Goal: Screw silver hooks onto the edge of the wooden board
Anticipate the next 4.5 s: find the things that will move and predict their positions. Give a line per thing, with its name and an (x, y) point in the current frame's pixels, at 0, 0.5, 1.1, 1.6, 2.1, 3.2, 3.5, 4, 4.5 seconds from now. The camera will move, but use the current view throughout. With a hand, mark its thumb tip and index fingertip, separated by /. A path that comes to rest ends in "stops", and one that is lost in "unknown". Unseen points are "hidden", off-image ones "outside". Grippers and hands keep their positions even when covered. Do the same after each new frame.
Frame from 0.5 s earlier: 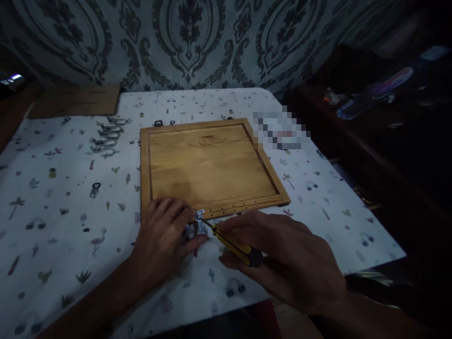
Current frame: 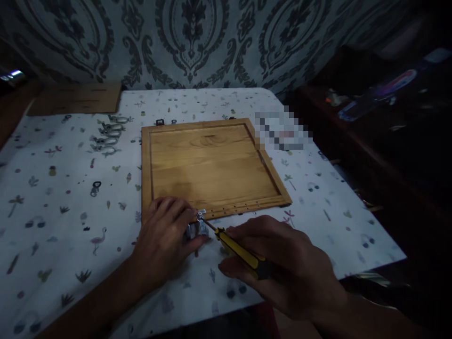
yellow and black screwdriver: (233, 246) (239, 238) (246, 229) (239, 227) (237, 226) (211, 237) (207, 237) (196, 238) (200, 232)
left hand: (204, 232)/(198, 218) (207, 234)/(199, 217) (207, 235)/(199, 216) (203, 241)/(190, 207) (192, 239)/(186, 217) stops

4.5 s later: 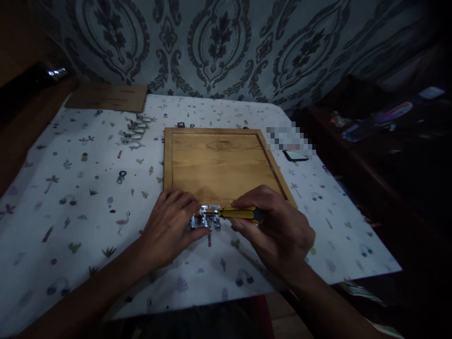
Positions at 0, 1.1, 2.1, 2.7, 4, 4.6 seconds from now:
yellow and black screwdriver: (232, 214) (231, 209) (232, 209) (228, 207) (233, 204) (228, 207)
right hand: (229, 216)/(234, 210) (220, 215)/(232, 210) (220, 211)/(231, 204) (217, 210)/(218, 208) (224, 204)/(225, 202) (215, 205)/(223, 207)

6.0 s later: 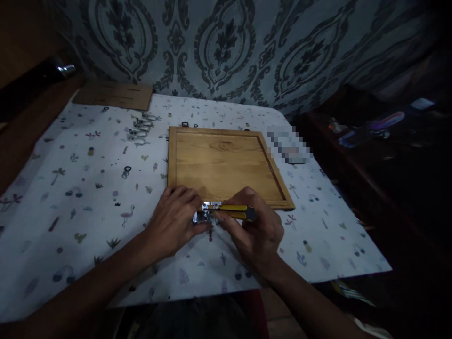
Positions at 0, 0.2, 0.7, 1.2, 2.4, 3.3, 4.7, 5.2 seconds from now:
yellow and black screwdriver: (230, 211) (237, 204) (284, 209) (287, 221) (280, 210) (261, 203) (266, 204) (265, 207)
left hand: (211, 225)/(204, 208) (210, 226)/(203, 208) (214, 227)/(204, 207) (197, 200)/(195, 191) (225, 228)/(220, 208) (220, 224)/(218, 208) stops
right hand: (218, 206)/(225, 209) (224, 203)/(233, 208) (273, 201)/(277, 205) (282, 214)/(287, 215) (271, 205)/(272, 204) (254, 206)/(251, 201) (254, 202)/(255, 202) (257, 209)/(256, 204)

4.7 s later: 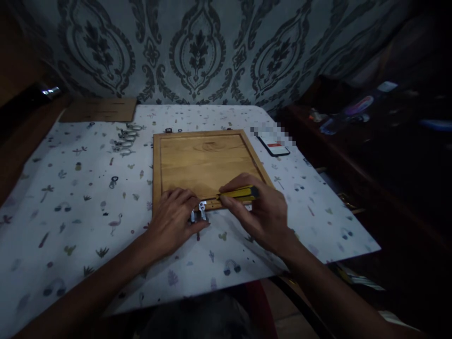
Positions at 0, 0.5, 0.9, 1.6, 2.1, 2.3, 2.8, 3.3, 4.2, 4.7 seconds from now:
yellow and black screwdriver: (232, 196) (233, 199) (229, 201) (222, 196) (223, 200) (223, 202) (224, 198) (231, 194) (208, 178) (208, 183)
left hand: (207, 222)/(202, 206) (206, 223)/(202, 205) (207, 222)/(202, 205) (208, 220)/(203, 204) (210, 219)/(203, 204) (210, 219)/(203, 203) (210, 221)/(204, 199) (233, 205)/(241, 186) (207, 180)/(204, 167) unknown
right hand: (221, 195)/(224, 195) (226, 201)/(224, 198) (223, 206)/(219, 201) (215, 205)/(210, 200) (213, 206)/(213, 201) (211, 207)/(213, 202) (211, 204)/(215, 201) (218, 198)/(223, 203) (202, 221)/(205, 220) (205, 221)/(208, 223)

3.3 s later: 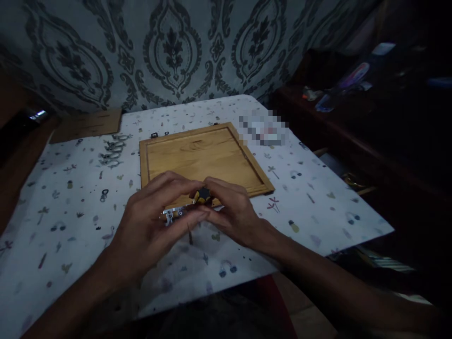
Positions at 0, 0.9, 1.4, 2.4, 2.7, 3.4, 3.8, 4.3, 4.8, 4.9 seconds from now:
yellow and black screwdriver: (203, 197) (179, 181) (182, 187) (188, 199) (192, 197) (199, 196) (177, 189) (45, 201) (90, 205) (108, 191)
left hand: (203, 210)/(208, 189) (174, 187)/(167, 174) unknown
right hand: (191, 203)/(199, 207) (191, 225)/(195, 223) (194, 224)/(197, 226) (196, 224)/(196, 226) (196, 224)/(195, 224) (195, 223)/(195, 224) (197, 223)/(197, 227) (200, 214)/(203, 225) stops

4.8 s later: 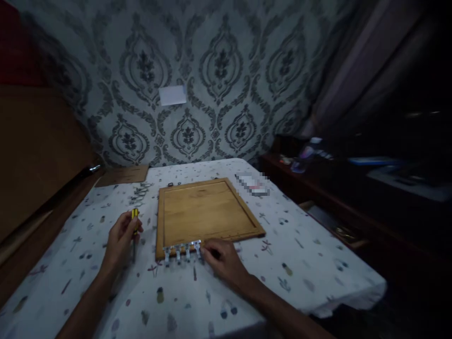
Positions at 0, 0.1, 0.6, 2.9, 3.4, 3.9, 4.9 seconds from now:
yellow and black screwdriver: (135, 226) (145, 218) (203, 222) (214, 202) stops
silver metal hook: hidden hidden hidden hidden (132, 203) (200, 237) (224, 279)
left hand: (142, 217)/(140, 217) (152, 218)/(150, 216) (202, 225)/(210, 220) unknown
right hand: (204, 248)/(205, 259) (205, 249)/(206, 259) (214, 232)/(212, 221) (223, 204)/(223, 208) (223, 205)/(220, 206) (219, 251)/(215, 231) (231, 286)/(229, 291)

